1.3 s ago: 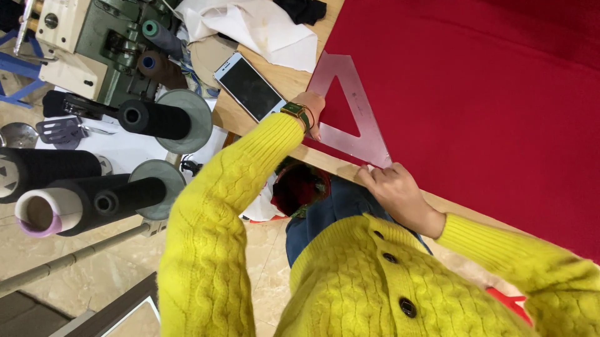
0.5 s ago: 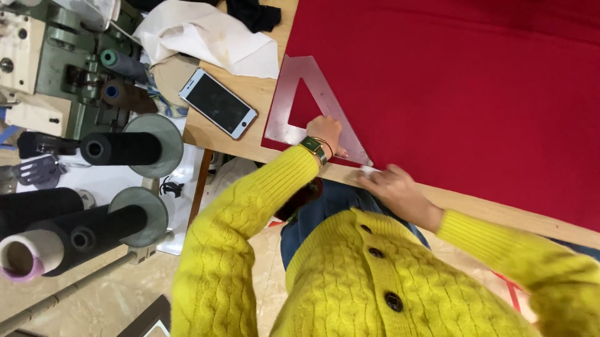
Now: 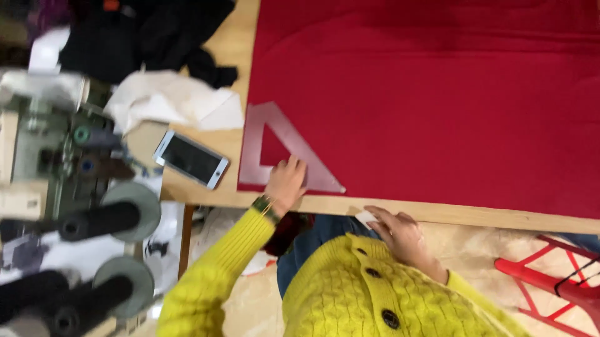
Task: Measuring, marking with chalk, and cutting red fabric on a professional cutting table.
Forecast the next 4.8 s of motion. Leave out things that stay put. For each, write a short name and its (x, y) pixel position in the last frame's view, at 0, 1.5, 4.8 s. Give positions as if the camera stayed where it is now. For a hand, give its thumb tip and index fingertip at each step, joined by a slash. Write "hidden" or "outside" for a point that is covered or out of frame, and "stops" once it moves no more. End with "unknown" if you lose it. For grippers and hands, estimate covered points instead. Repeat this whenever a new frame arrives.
translucent triangular set square: (281, 155) (559, 138) hidden
white tailor's chalk: (366, 219) (581, 155) hidden
left hand: (304, 188)/(302, 163) (560, 187)/(577, 167) unknown
right hand: (373, 222)/(370, 209) (594, 154)/(580, 159) outside

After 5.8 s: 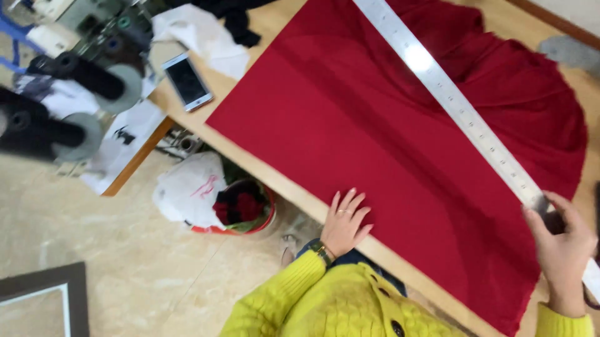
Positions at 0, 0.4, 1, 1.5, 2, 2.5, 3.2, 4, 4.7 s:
long steel ruler: (473, 126) (379, 195) (374, 218) (368, 227) (361, 222) (367, 223) (370, 224) (381, 228) (382, 232)
left hand: (372, 224)/(369, 210) (306, 235)/(298, 212) (290, 199)/(277, 171) (286, 185)/(279, 160) (286, 184)/(280, 162) (286, 183)/(281, 161) (324, 206)/(335, 183) (321, 205)/(328, 188) (318, 206)/(325, 189)
right hand: (528, 209)/(544, 194) (425, 245)/(434, 229) (406, 254)/(414, 238) (398, 256)/(406, 239) (408, 254)/(418, 243) (482, 298)/(496, 294) (491, 307)/(507, 303) outside/(536, 324) outside

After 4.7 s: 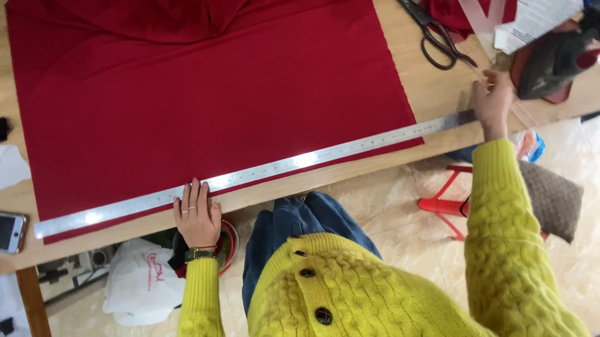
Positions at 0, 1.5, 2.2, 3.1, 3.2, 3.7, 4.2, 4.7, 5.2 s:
white tailor's chalk: hidden hidden (153, 223) (236, 204) (220, 209) (226, 202) (298, 186) (330, 176) (362, 166)
long steel ruler: (281, 167) (263, 179) (250, 180) (269, 177) (276, 173) (279, 175) (315, 163) (322, 160) (324, 162)
left hand: (213, 202)/(205, 184) (204, 206)/(190, 193) (162, 199)/(186, 198) (200, 193)/(202, 195) (225, 188)/(225, 188) (236, 188)/(257, 185) (292, 170)/(300, 170) (301, 167)/(326, 164) (352, 152)/(358, 154)

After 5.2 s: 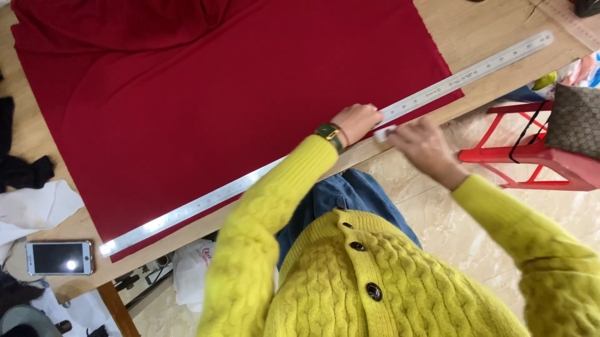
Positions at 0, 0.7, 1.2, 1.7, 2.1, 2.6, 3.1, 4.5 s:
white tailor's chalk: (383, 135) (458, 99) (443, 104) (468, 92) (476, 97) (464, 96) (431, 106) (384, 118)
long steel ruler: (342, 136) (357, 131) (354, 132) (346, 134) (346, 135) (369, 117) (355, 122) (313, 138)
left hand: (371, 119)/(378, 121) (393, 107)/(403, 109) (406, 101)/(433, 95) (397, 109)/(419, 101) (427, 96)/(439, 95) (419, 90)/(442, 91) (421, 94)/(439, 94) (296, 171)/(280, 161)
right hand: (393, 133)/(390, 138) (476, 107)/(458, 97) (465, 107)/(446, 100) (473, 93)/(477, 97) (478, 96)/(486, 96) (464, 97)/(479, 92) (429, 106)/(439, 101) (387, 117)/(390, 113)

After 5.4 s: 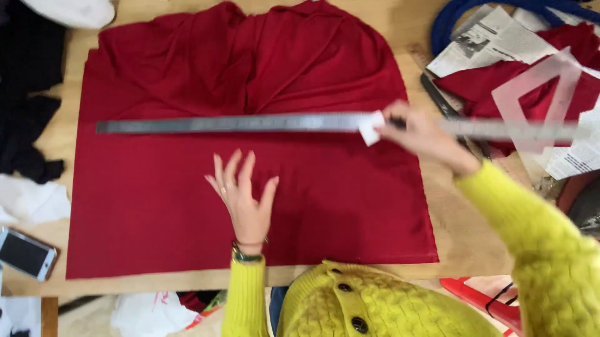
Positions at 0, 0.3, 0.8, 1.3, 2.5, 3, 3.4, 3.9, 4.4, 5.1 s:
white tailor's chalk: (371, 128) (384, 47) (388, 47) (356, 51) (544, 240) (565, 246) outside (488, 311) (357, 302) (429, 217)
long steel ruler: (337, 123) (368, 42) (360, 44) (254, 50) (447, 79) stops
clear plastic straight ruler: (541, 228) (541, 228) (541, 228) (541, 228) (541, 228) (541, 189) outside (445, 209) outside outside
left hand: (274, 179)/(253, 157) (293, 216)/(284, 200) (262, 223)/(238, 209) (231, 248)/(205, 246) (220, 256)/(212, 250) unknown
right hand: (377, 129)/(378, 128) (386, 48)/(390, 48) (393, 47)/(390, 48) (356, 59)/(353, 57) (549, 242)/(551, 247) (570, 247)/(576, 249) outside (490, 314)/(487, 313) (356, 301)/(357, 298) (431, 217)/(430, 212)

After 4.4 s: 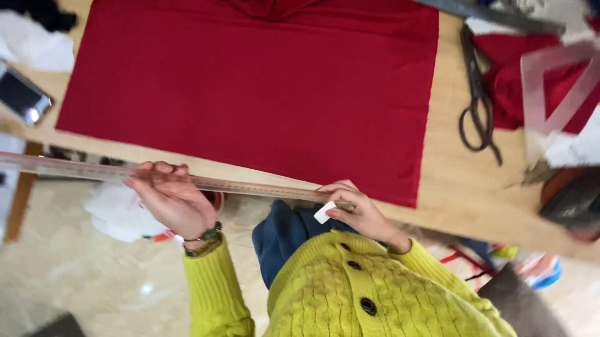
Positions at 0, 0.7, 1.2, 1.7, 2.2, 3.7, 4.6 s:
white tailor's chalk: (325, 213) (417, 167) (417, 170) (420, 168) (417, 169) (414, 172) (413, 172)
clear plastic straight ruler: (159, 178) (347, 257) (350, 257) (352, 228) (350, 219) (345, 203) (345, 204)
left hand: (125, 183)/(148, 167) (353, 255)/(350, 236) (358, 247)/(354, 231) (361, 221)/(358, 204) (356, 212)/(359, 194) (354, 196)/(345, 185) (355, 198)/(346, 187)
right hand: (324, 211)/(327, 209) (419, 166)/(420, 163) (418, 168)/(420, 166) (422, 167)/(424, 166) (420, 167)/(422, 166) (415, 171)/(418, 169) (415, 171)/(418, 169)

